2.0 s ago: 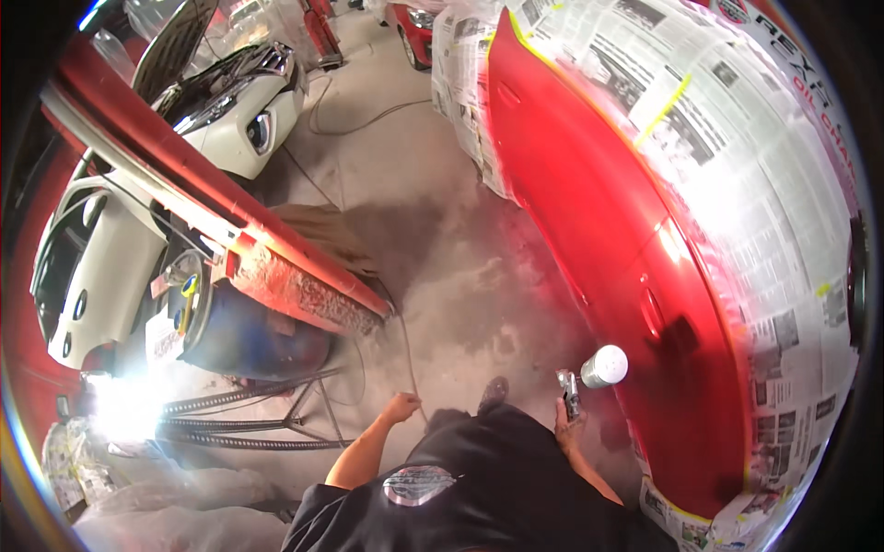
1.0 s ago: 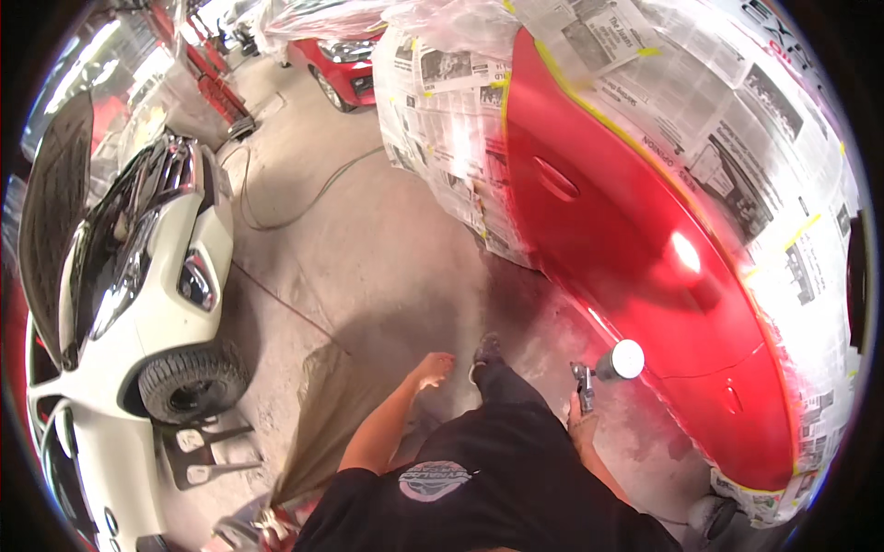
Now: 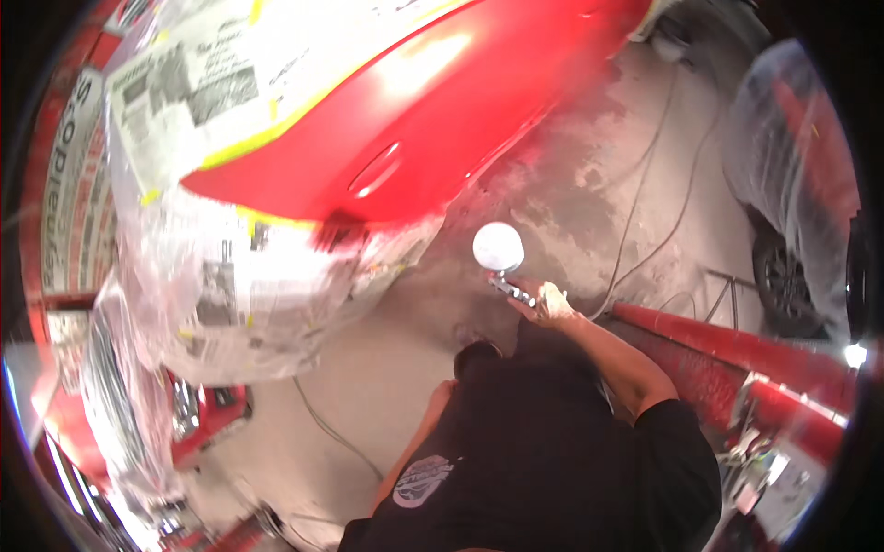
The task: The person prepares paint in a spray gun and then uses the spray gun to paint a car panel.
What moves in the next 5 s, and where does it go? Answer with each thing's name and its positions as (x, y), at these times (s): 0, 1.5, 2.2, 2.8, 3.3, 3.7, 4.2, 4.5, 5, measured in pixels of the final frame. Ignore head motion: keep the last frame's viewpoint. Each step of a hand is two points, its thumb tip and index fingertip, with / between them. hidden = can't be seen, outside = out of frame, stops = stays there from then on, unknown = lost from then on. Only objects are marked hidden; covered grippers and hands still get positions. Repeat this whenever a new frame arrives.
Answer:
metal spray gun with paint cup: (503, 269) (546, 209) (559, 205) (546, 214) (553, 213) (544, 219) (533, 235) (530, 244) (544, 233)
long dark air hose: (624, 241) (622, 219) (623, 232) (627, 236) (621, 249) (620, 250) (611, 256) (610, 259) (606, 270)
left hand: (458, 391)/(459, 387) (526, 228)/(524, 229) (523, 222)/(520, 214) (507, 249)/(503, 236) (527, 253)/(521, 251) (529, 271)/(529, 262) (527, 278)/(523, 276) (527, 284)/(524, 281) (516, 296)/(516, 291)
right hand: (513, 301)/(510, 280) (547, 232)/(550, 217) (554, 225)/(556, 217) (548, 237)/(548, 224) (552, 237)/(553, 227) (549, 244)/(550, 231) (546, 262)/(544, 241) (547, 270)/(544, 247) (557, 260)/(555, 238)

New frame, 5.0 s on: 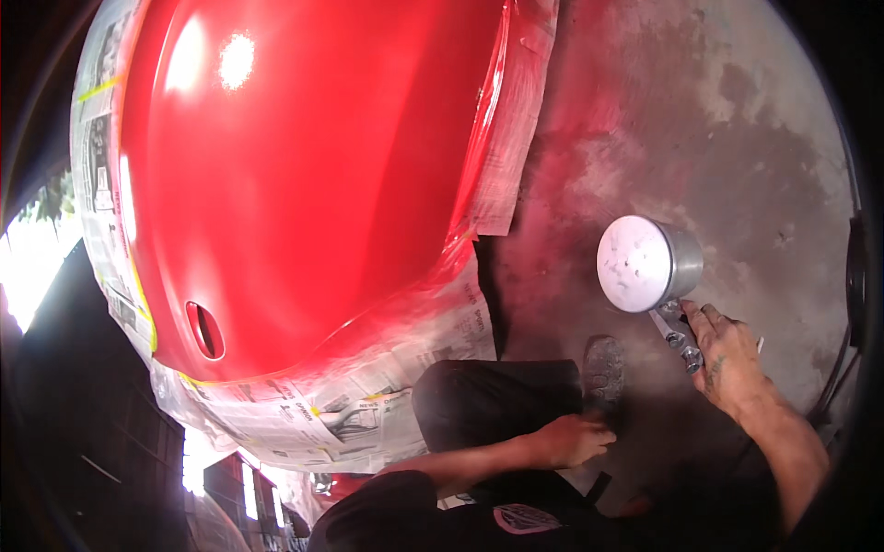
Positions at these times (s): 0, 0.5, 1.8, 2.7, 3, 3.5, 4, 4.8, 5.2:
metal spray gun with paint cup: (659, 293) (659, 297) (648, 289) (714, 162) hidden hidden hidden hidden hidden
long dark air hose: (829, 386) (831, 375) (836, 345) (716, 482) (815, 423) hidden hidden hidden hidden
left hand: (601, 454)/(613, 438) (597, 453)/(597, 443) (641, 455)/(638, 438) (493, 425)/(481, 391) (714, 495)/(746, 430) unknown
right hand: (702, 369)/(690, 303) (695, 359)/(684, 306) (655, 369)/(656, 334) (689, 285)/(719, 273) unknown

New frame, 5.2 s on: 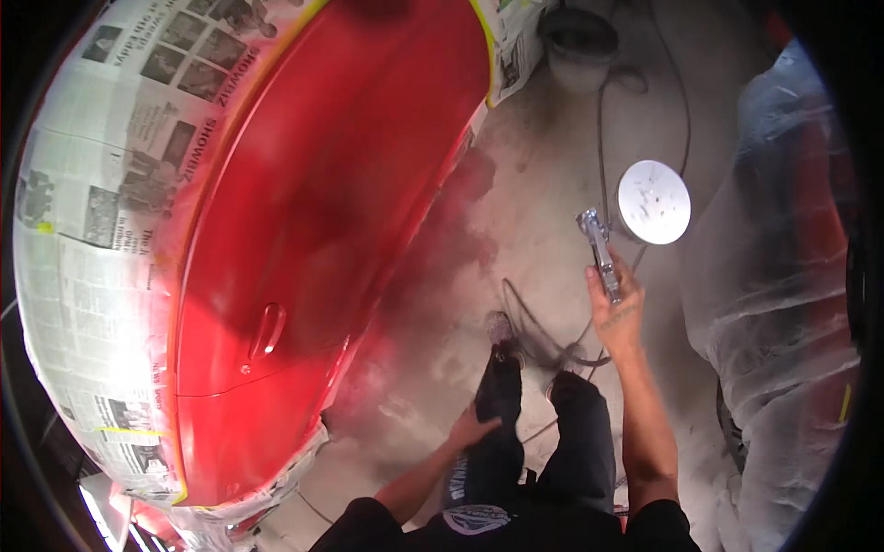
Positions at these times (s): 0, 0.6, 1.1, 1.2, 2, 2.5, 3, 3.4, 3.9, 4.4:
metal spray gun with paint cup: (624, 226) (578, 219) (559, 275) (553, 279) (500, 265) (534, 253) (553, 284) (567, 335) stops
long dark air hose: (532, 331) (524, 326) (506, 405) (502, 409) (491, 380) (476, 350) (518, 363) (505, 385) stops
left hand: (500, 428)/(476, 402) (542, 496)/(539, 488) (616, 480)/(613, 468) (623, 495)/(628, 482) (525, 389)/(523, 382) (523, 319)/(526, 312) (517, 338)/(522, 330) (517, 360)/(524, 350) (521, 362)/(528, 352) (528, 370)/(535, 361)
right hand: (593, 271)/(606, 248) (573, 259)/(575, 243) (547, 315)/(552, 314) (541, 319)/(545, 319) (507, 296)/(510, 287) (529, 272)/(538, 275) (548, 296)/(555, 284) (558, 347)/(572, 332) unknown

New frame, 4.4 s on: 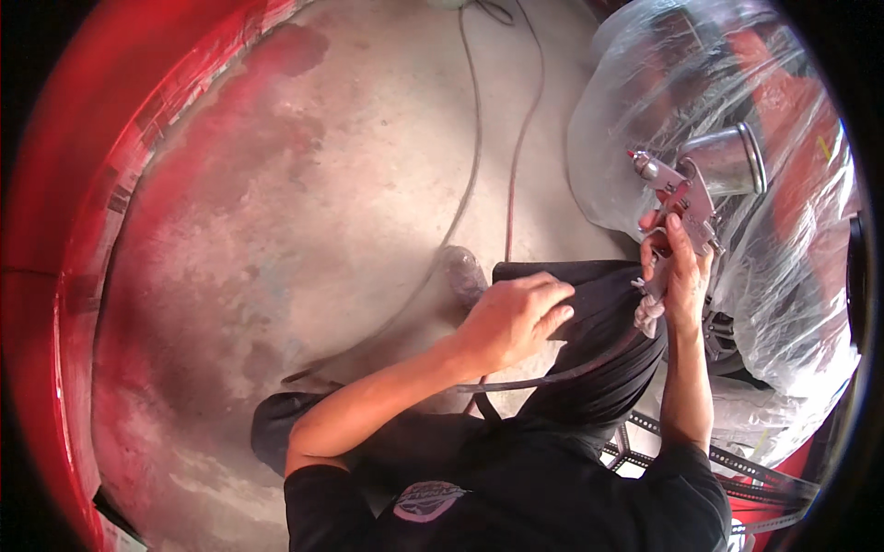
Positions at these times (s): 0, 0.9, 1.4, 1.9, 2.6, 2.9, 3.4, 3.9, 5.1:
metal spray gun with paint cup: (698, 182) (601, 133) (514, 97) (493, 40) (474, 65) (475, 67) (477, 63) (484, 28) outside
long dark air hose: (504, 385) (480, 427) (465, 398) (390, 307) (452, 235) (407, 242) (415, 226) (415, 215) (397, 197)
left hand: (568, 316)/(567, 294) (628, 149)/(636, 12) (490, 214)/(415, 106) (361, 347)/(349, 335) (445, 167)/(442, 164) (473, 149)/(478, 149) (471, 143)/(478, 144) (410, 219)/(392, 218) (391, 216)/(383, 205)
right hand: (673, 215)/(660, 201) (525, 247)/(513, 229) (513, 195)/(507, 187) (474, 75)/(479, 94) (460, 92)/(466, 112) (463, 92)/(461, 110) (463, 88)/(463, 105) (464, 46)/(463, 66) outside/(457, 8)

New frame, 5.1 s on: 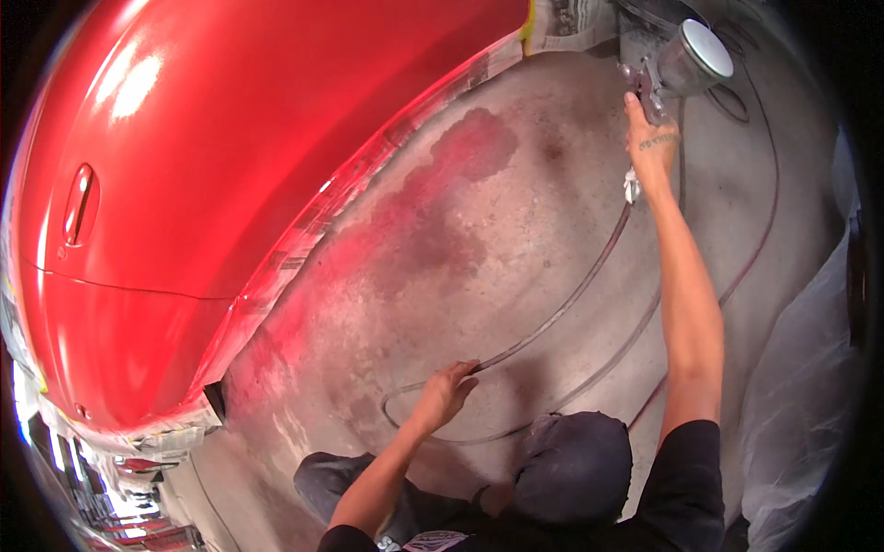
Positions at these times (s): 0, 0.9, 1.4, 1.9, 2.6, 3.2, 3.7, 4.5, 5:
metal spray gun with paint cup: (667, 80) (632, 109) (634, 88) (628, 79) (663, 73) (432, 206) (220, 338) (175, 416) (237, 341)
long dark air hose: (497, 359) (556, 344) (544, 337) (519, 350) (500, 345) (454, 432) (419, 462) (317, 481) (380, 479)
left hand: (477, 377)/(479, 361) (610, 220)/(622, 220) (559, 303)/(558, 292) (503, 362)/(505, 349) (481, 373)/(485, 349) (421, 446)/(428, 432) (398, 476)/(407, 464) (304, 476)/(312, 471) (357, 472)/(368, 462)
right hand: (628, 95)/(631, 113) (600, 144)/(599, 165) (601, 125)/(603, 145) (600, 112)/(603, 118) (619, 91)/(624, 102) (425, 277)/(446, 273) (248, 380)/(255, 368) (196, 436)/(199, 426) (255, 379)/(275, 380)

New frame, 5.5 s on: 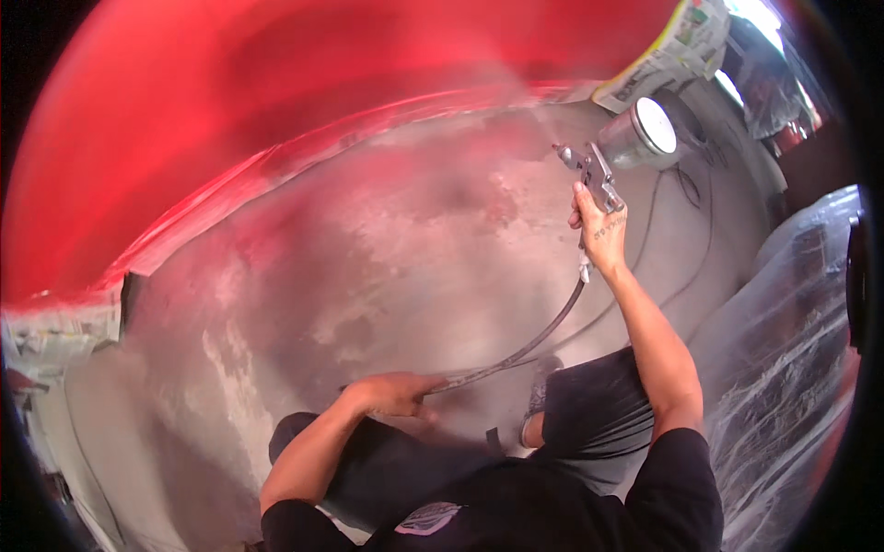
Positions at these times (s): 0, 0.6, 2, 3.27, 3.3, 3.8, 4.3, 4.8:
metal spray gun with paint cup: (615, 155) (650, 149) (160, 326) (115, 316) (123, 314) (282, 298) (394, 282) (525, 279)
long dark air hose: (470, 378) (403, 359) (272, 478) (214, 486) (219, 488) (278, 458) (245, 418) (238, 416)
left hand: (440, 422)/(452, 383) (365, 377)/(374, 358) (250, 467)/(251, 447) (223, 500)/(241, 487) (228, 494)/(245, 480) (257, 484)/(275, 461) (222, 427)/(229, 413) (221, 425)/(228, 410)
right hand: (579, 185)/(578, 203) (610, 161)/(608, 184) (175, 371)/(188, 372) (138, 368)/(147, 360) (145, 367)/(156, 361) (269, 338)/(292, 349) (359, 297)/(376, 318) (451, 259)/(468, 281)

